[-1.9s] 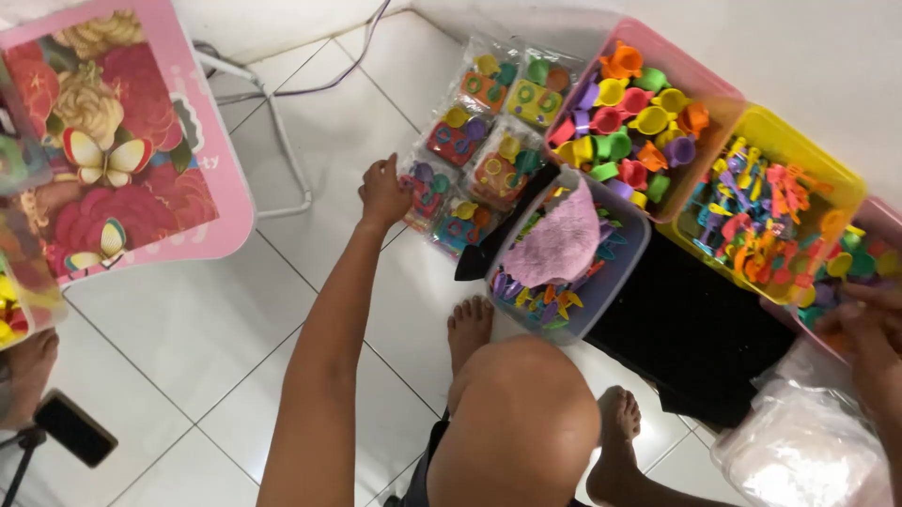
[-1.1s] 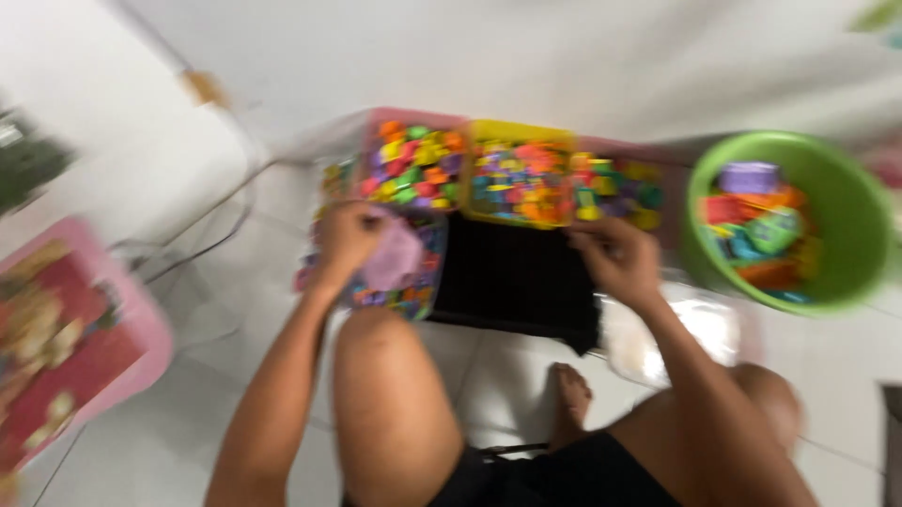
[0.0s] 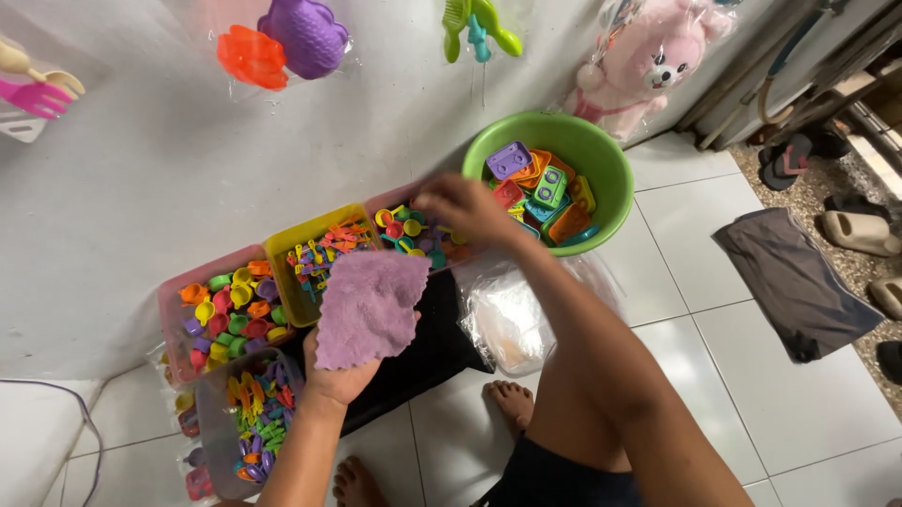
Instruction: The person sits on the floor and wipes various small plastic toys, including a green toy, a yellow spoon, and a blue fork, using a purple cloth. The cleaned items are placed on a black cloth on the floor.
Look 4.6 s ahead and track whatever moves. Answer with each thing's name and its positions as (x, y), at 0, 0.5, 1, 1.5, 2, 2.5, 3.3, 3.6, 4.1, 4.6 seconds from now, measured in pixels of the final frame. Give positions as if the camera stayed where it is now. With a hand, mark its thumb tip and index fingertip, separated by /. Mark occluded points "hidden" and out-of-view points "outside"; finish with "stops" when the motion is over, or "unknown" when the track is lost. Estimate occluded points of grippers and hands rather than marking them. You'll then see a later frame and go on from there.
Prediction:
purple cloth: (369, 307) (355, 282) (352, 285) (364, 282) (377, 271) (384, 206) (379, 171) (381, 215) (378, 241) (360, 242)
green toy stove: (550, 186) (551, 177) (561, 150) (361, 273) (371, 275) (365, 257) (373, 230) (355, 243) (343, 261) (335, 269)
left hand: (364, 311)/(381, 300) (341, 273)/(353, 265) (314, 273)/(323, 268) (343, 261)/(366, 252) (364, 256)/(346, 240) (399, 265)/(346, 213) (373, 203)/(349, 168) (381, 252)/(341, 203) (369, 270)/(346, 230) (363, 281)/(356, 252)
right hand: (423, 212)/(420, 199) (552, 190)/(555, 149) (565, 158)/(569, 138) (377, 286)/(369, 224) (365, 247)/(394, 217) (370, 228)/(388, 239) (405, 209)/(383, 189) (387, 235)/(369, 210) (368, 268)/(355, 241) (364, 265)/(355, 284)

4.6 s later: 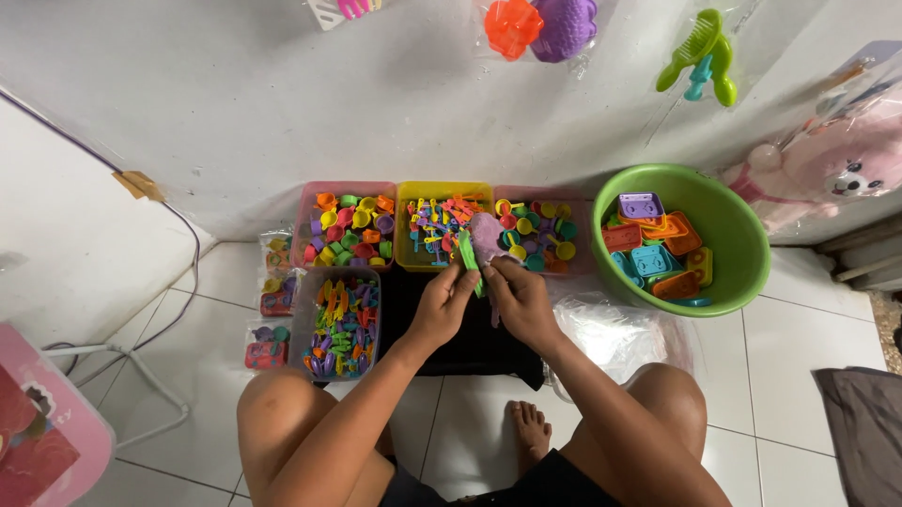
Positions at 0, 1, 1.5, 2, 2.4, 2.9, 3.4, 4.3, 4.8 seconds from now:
purple cloth: (488, 246) (478, 238) (471, 249) (482, 237) (490, 293) (495, 254) (483, 266) (479, 268) (475, 242)
green toy stove: (469, 262) (458, 285) (446, 266) (461, 291) (461, 301) (464, 275) (444, 259) (453, 265) (461, 275)
left hand: (478, 281)/(479, 254) (442, 251)/(476, 279) (436, 243)/(459, 247) (459, 253)/(476, 292) (463, 267)/(465, 312) (463, 255)/(474, 248) (437, 243)/(437, 227) (439, 249)/(447, 225) (466, 262)/(467, 240)
right hand: (492, 267)/(478, 281) (461, 297)/(461, 261) (450, 316)/(452, 284) (478, 292)/(467, 256) (485, 277)/(482, 263) (480, 275)/(479, 280) (487, 277)/(487, 270) (495, 262)/(482, 274) (483, 264)/(473, 254)

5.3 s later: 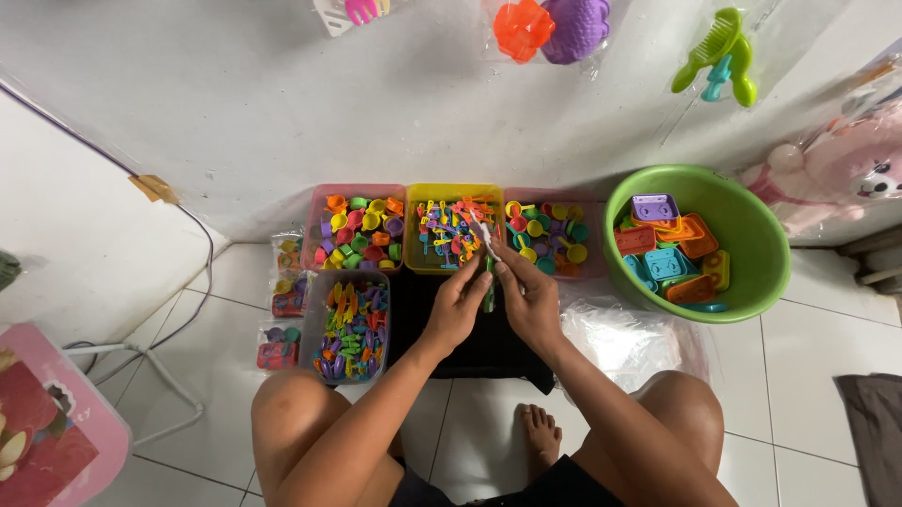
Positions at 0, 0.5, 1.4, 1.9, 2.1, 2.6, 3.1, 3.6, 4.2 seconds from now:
purple cloth: (483, 238) (476, 247) (468, 250) (493, 273) (476, 240) (472, 242) (478, 242) (497, 310) (484, 308)
green toy stove: (488, 282) (461, 267) (454, 282) (467, 272) (472, 277) (484, 287) (477, 279) (470, 270) (457, 267)
left hand: (492, 274)/(489, 243) (453, 248)/(452, 237) (439, 253)/(446, 239) (454, 257)/(462, 234) (467, 266)/(469, 246) (487, 279)/(484, 254) (473, 270)/(476, 242) (458, 262)/(463, 236) (444, 258)/(448, 237)
right hand: (501, 263)/(491, 244) (474, 293)/(462, 268) (475, 283)/(465, 272) (509, 261)/(496, 255) (487, 276)/(474, 259) (495, 272)/(483, 254) (498, 270)/(490, 244) (484, 273)/(491, 258) (475, 290)/(483, 266)

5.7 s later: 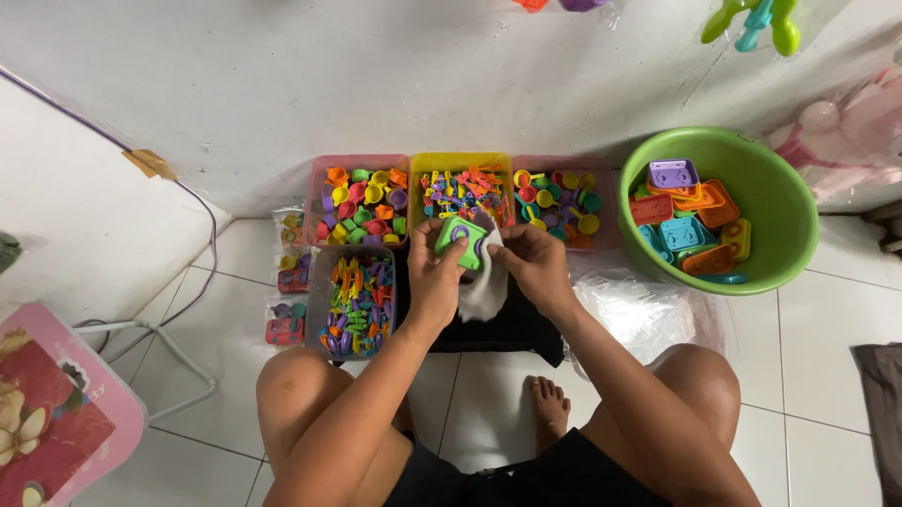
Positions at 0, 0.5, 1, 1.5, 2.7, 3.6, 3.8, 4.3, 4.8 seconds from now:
purple cloth: (485, 276) (504, 262) (497, 265) (506, 263) (496, 270) (496, 267) (508, 257) (486, 302) (470, 264)
green toy stove: (462, 242) (473, 248) (482, 241) (465, 252) (473, 245) (461, 238) (453, 240) stops
left hand: (466, 232)/(449, 226) (475, 250)/(470, 224) (471, 239)/(475, 210) (440, 220)/(478, 226) (461, 230)/(470, 205) (448, 228)/(449, 191) (433, 226)/(445, 197) (443, 226)/(452, 198) (435, 216)/(450, 196)
right hand: (489, 249)/(496, 239) (500, 241)/(506, 227) (520, 229)/(506, 230) (517, 244)/(508, 237) (498, 260)/(480, 249) (506, 266)/(488, 255) (523, 249)/(511, 245) (488, 292)/(464, 293) (492, 276)/(461, 270)

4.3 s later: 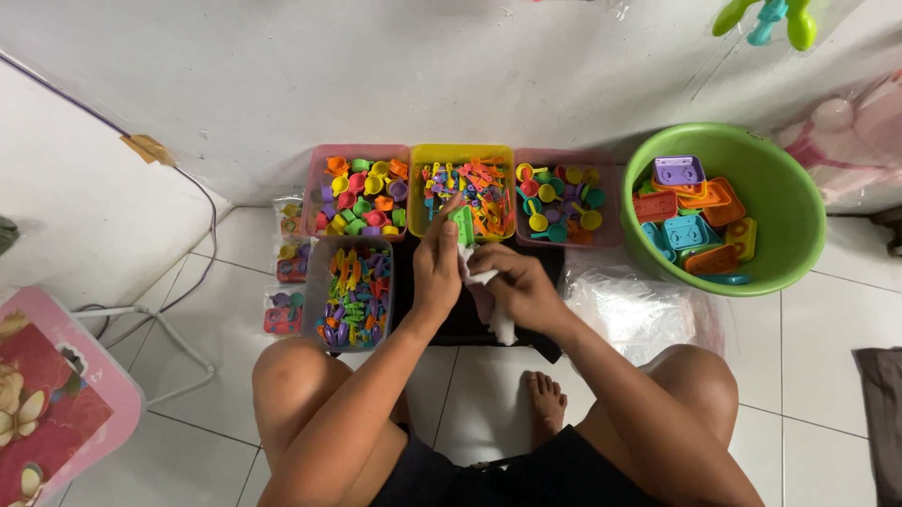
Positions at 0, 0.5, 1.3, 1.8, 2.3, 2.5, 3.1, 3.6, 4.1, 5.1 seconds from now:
purple cloth: (488, 296) (473, 257) (481, 286) (486, 235) (502, 283) (503, 273) (492, 253) (464, 277) (466, 277) (482, 256)
green toy stove: (461, 230) (456, 233) (460, 228) (475, 265) (486, 232) (480, 227) (467, 252) (464, 239) (474, 237) (464, 260)
left hand: (445, 217)/(455, 188) (438, 207)/(454, 187) (445, 217)/(459, 204) (467, 218)/(456, 276) (496, 245)/(488, 218) (480, 238)/(486, 212) (468, 223)/(448, 272) (457, 215)/(441, 262) (464, 217)/(455, 261) (465, 226)/(478, 248)
right hand: (490, 285)/(466, 286) (495, 269)/(464, 262) (489, 275)/(462, 259) (502, 261)/(478, 241) (505, 255)/(494, 248) (513, 257)/(493, 245) (495, 255)/(475, 263) (480, 285)/(452, 282) (481, 286)/(460, 276) (506, 258)/(477, 251)

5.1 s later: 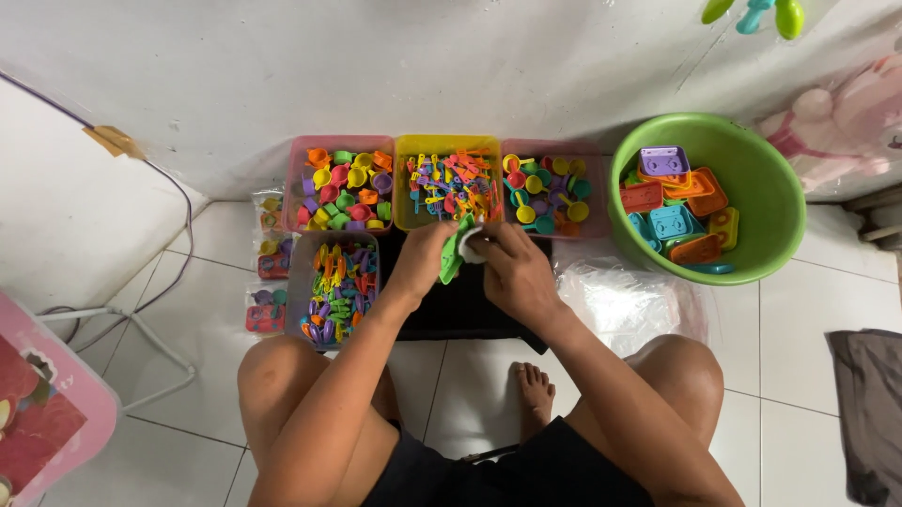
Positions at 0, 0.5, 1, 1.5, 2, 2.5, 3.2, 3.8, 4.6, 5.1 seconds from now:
purple cloth: (472, 246) (486, 260) (475, 227) (465, 229) (471, 233) (473, 225) (466, 233) (472, 235) (476, 231) (482, 241)
green toy stove: (454, 251) (455, 244) (461, 255) (455, 258) (463, 266) (458, 265) (460, 274) (471, 266) (469, 262) (468, 258)
right hand: (497, 248)/(467, 242) (490, 251)/(474, 232) (492, 243)/(463, 222) (492, 247)/(464, 228) (488, 248)/(453, 245) (484, 249)/(451, 243) (476, 266)/(445, 266) (498, 237)/(472, 208) (496, 248)/(467, 236) (497, 250)/(473, 230)

